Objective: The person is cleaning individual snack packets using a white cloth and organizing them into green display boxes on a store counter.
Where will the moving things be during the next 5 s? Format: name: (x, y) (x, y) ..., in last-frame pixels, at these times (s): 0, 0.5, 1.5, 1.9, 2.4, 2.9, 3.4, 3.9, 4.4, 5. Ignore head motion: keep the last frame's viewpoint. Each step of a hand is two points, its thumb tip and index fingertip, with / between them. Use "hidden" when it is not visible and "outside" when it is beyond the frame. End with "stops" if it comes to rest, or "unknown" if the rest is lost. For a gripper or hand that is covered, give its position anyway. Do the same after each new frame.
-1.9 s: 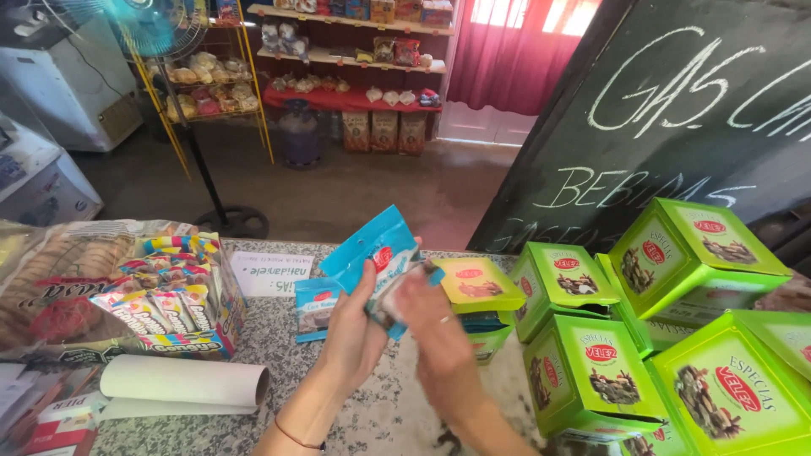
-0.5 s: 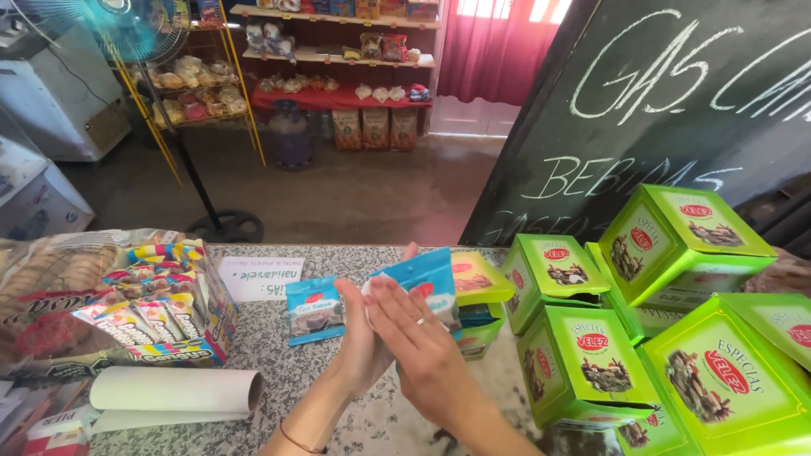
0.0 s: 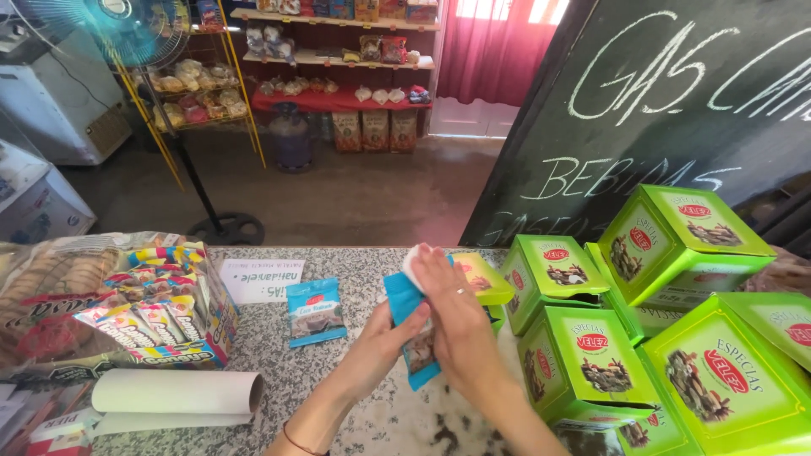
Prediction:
blue snack packet: (413, 326) (384, 289) (483, 302) (455, 309) (461, 317) (461, 317) hidden hidden hidden hidden
blue snack packet: (316, 312) (316, 312) (316, 312) (316, 312) (306, 300) (327, 300) (396, 288) (381, 268) (364, 261) (367, 270)
white cloth: (414, 265) (480, 268) (524, 283) (511, 294) (495, 308) (487, 286) (446, 269) (421, 282) (354, 324) (406, 276)
small green display box: (484, 295) (484, 295) (448, 317) (443, 310) stops
left hand: (430, 304)/(447, 287) (350, 266)/(326, 292) (416, 315)/(446, 275) (399, 285)/(418, 279) (359, 305)/(320, 279) (339, 312)/(319, 279) (382, 269)/(408, 261) (388, 272)/(402, 266) (340, 254)/(361, 268) (339, 254)/(397, 243)
right hand: (433, 300)/(415, 259) (483, 281)/(459, 261) (502, 283)/(496, 274) (462, 295)/(465, 273) (486, 340)/(494, 349) (481, 322)/(466, 304) (446, 297)/(435, 280) (438, 307)/(423, 281) (400, 340)/(354, 319) (421, 312)/(406, 268)

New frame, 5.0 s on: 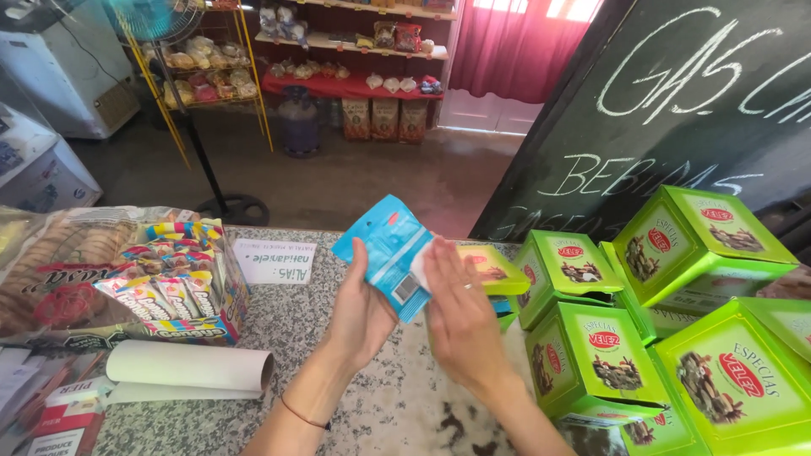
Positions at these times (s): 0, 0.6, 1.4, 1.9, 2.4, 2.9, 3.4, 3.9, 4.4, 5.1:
blue snack packet: (390, 255) (404, 269) (420, 286) (416, 259) (415, 292) (374, 247) (389, 261) (409, 260) (441, 270) (438, 314)
white cloth: (423, 263) (423, 258) (444, 253) (433, 288) (470, 298) (383, 299) (418, 274) (414, 276) (394, 303) (459, 255)
left hand: (360, 237)/(416, 230) (387, 253)/(439, 247) (377, 264)/(434, 241) (382, 265)/(401, 223) (417, 277)/(374, 281) (354, 240)/(400, 216) (367, 243)/(421, 229) (379, 254)/(435, 240) (380, 256)/(448, 262) (431, 279)/(433, 312)
right hand: (436, 300)/(425, 256) (397, 338)/(430, 250) (403, 331)/(449, 241) (421, 304)/(426, 261) (444, 290)/(446, 280) (412, 326)/(394, 295) (442, 302)/(427, 263) (433, 304)/(419, 265) (395, 325)/(394, 281) (452, 294)/(467, 239)

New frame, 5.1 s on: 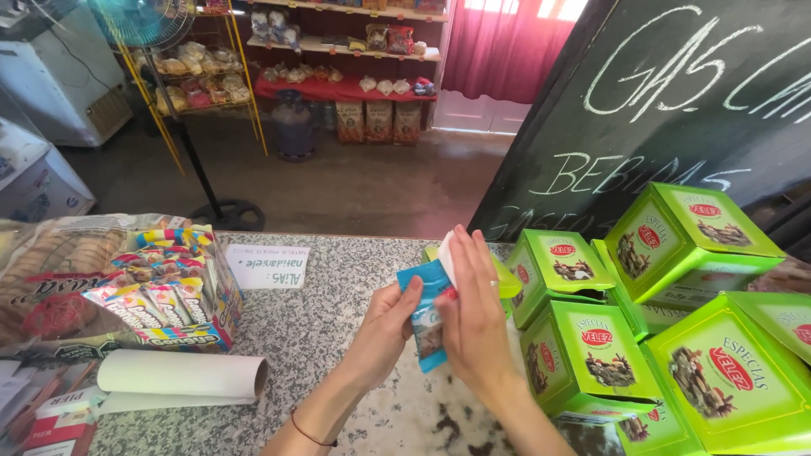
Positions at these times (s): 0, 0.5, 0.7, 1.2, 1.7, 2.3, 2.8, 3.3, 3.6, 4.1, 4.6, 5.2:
blue snack packet: (427, 314) (406, 286) (410, 290) (536, 319) (477, 300) (461, 303) (442, 325) (438, 327) (445, 328) (456, 329) hidden hidden
white cloth: (447, 255) (515, 278) (476, 328) (588, 349) (507, 313) (481, 299) (467, 322) (459, 313) (470, 311) (497, 323) (512, 348) (496, 336)
small green display box: (499, 281) (499, 281) (499, 281) (499, 281) (458, 301) (460, 294) (441, 313) (432, 315) (433, 314) (437, 310) (436, 308) (430, 311)
left hand: (421, 279)/(424, 312) (368, 253)/(390, 255) (371, 262)/(399, 265) (435, 293)/(460, 330) (421, 287)/(462, 265) (461, 326)/(462, 297) (440, 315)/(444, 294) (440, 325)/(440, 296) (440, 325)/(427, 299) (456, 329)/(454, 312) (437, 390)/(432, 336) (426, 343)/(428, 324)
right hand: (441, 294)/(455, 239) (537, 257)/(513, 253) (467, 292)/(461, 262) (561, 313)/(566, 282) (497, 285)/(503, 280) (485, 277)/(484, 270) (460, 296)/(457, 300) (466, 287)/(448, 268) (464, 278)/(453, 262) (492, 298)/(473, 273) (483, 328)/(473, 272) (472, 313)/(468, 302)

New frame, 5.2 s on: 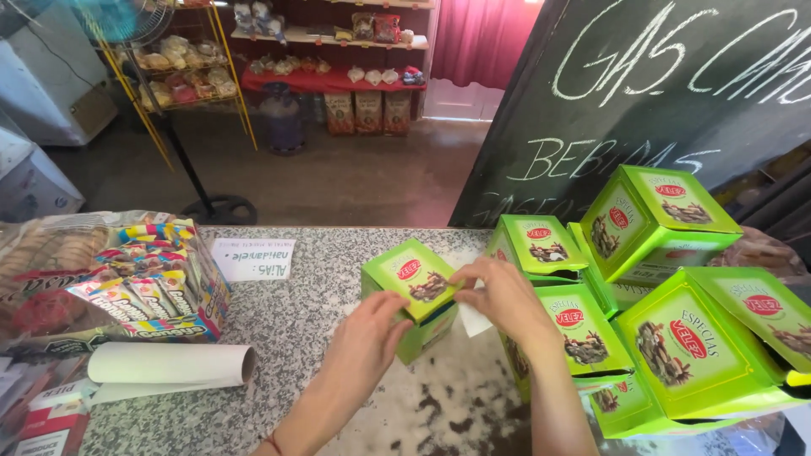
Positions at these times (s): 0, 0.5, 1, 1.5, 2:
white cloth: (474, 317) (480, 319) (458, 330) (348, 328) (335, 336)
small green display box: (409, 295) (411, 292) (396, 302) (315, 282) (309, 275)
left hand: (407, 326)/(409, 308) (412, 345)/(423, 333) (428, 449)/(414, 453) outside outside/(407, 453)
right hand: (450, 296)/(447, 286) (462, 301)/(457, 300) (438, 316)/(448, 308) (328, 307)/(345, 300) (319, 308)/(328, 294)

